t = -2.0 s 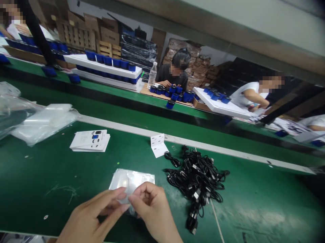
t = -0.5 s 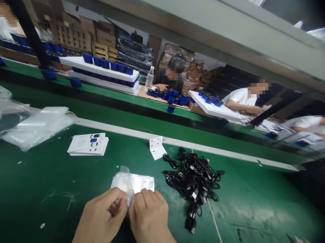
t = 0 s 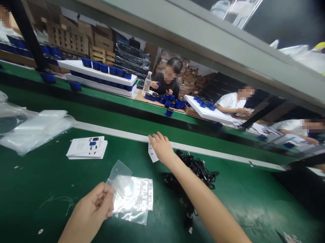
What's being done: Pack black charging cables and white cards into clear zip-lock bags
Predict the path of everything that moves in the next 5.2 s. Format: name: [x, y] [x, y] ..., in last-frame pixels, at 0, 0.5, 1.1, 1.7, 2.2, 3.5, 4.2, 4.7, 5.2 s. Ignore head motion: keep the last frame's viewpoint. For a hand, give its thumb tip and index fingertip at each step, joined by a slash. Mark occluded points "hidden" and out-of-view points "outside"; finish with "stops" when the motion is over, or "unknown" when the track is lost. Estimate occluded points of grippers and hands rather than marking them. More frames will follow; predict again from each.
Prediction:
clear zip-lock bag: [118, 180] [114, 165] [108, 160] [117, 162] [119, 163] [106, 159] [115, 160] [124, 160] [104, 154]
folded white card: [153, 151] [121, 199] [118, 203] [135, 190] [136, 190] [124, 198] [117, 199] [113, 198] [117, 196]
left hand: [115, 190]/[111, 204] [117, 170]/[115, 178] [108, 167]/[107, 180] [120, 172]/[119, 179] [122, 175]/[121, 181] [109, 166]/[106, 181] [117, 165]/[109, 177] [117, 163]/[117, 173] [109, 160]/[107, 170]
right hand: [156, 145]/[149, 140] [123, 205]/[116, 208] [109, 219]/[116, 195] [130, 198]/[131, 194] [131, 202]/[135, 181] [131, 202]/[131, 196] [116, 220]/[113, 215] [115, 213]/[109, 221] [128, 207]/[119, 202]

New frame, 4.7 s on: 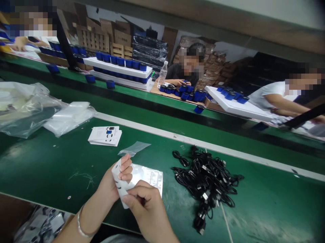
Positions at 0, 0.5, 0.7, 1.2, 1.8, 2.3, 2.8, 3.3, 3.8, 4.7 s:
clear zip-lock bag: [134, 149] [115, 140] [126, 144] [127, 150] [144, 155] [145, 165] [136, 178] [132, 176] [131, 177] [147, 177]
folded white card: [121, 182] [123, 181] [130, 181] [135, 191] [151, 185] [148, 174] [133, 173] [129, 173] [128, 173] [144, 174]
coiled black charging cable: [181, 159] [181, 159] [181, 159] [181, 159] [181, 159] [181, 159] [181, 159] [179, 157] [151, 191] [148, 178]
left hand: [128, 151]/[127, 160] [118, 147]/[117, 156] [123, 150]/[122, 154] [125, 158]/[126, 168] [140, 175]/[138, 185] [145, 183]/[147, 188] unknown
right hand: [123, 196]/[117, 202] [135, 193]/[126, 186] [141, 194]/[134, 186] [134, 193]/[137, 199] [153, 190]/[149, 186] [154, 192]/[146, 192] [151, 177]/[147, 175] [174, 159]/[177, 155] [157, 190]/[154, 188] [158, 188]/[156, 184]

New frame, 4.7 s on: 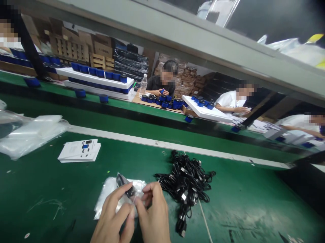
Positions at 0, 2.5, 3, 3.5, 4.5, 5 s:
clear zip-lock bag: [127, 190] [123, 205] hidden hidden hidden hidden
coiled black charging cable: [128, 190] [125, 209] hidden hidden hidden hidden
right hand: [139, 199]/[137, 195] [129, 197]/[129, 203] [113, 230]/[113, 196] [91, 180]/[87, 162] [78, 157]/[79, 153] [82, 153]/[80, 151]

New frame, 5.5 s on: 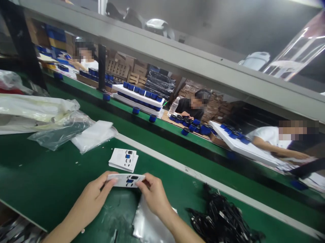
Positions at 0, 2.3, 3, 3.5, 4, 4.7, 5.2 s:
small batch of white cards: [126, 180] hidden hidden hidden outside [172, 184] [175, 186]

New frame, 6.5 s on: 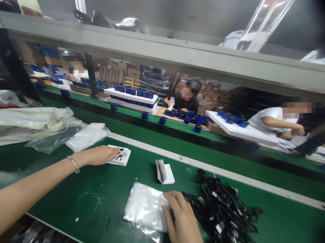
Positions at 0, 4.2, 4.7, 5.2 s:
small batch of white cards: [119, 155] hidden hidden outside

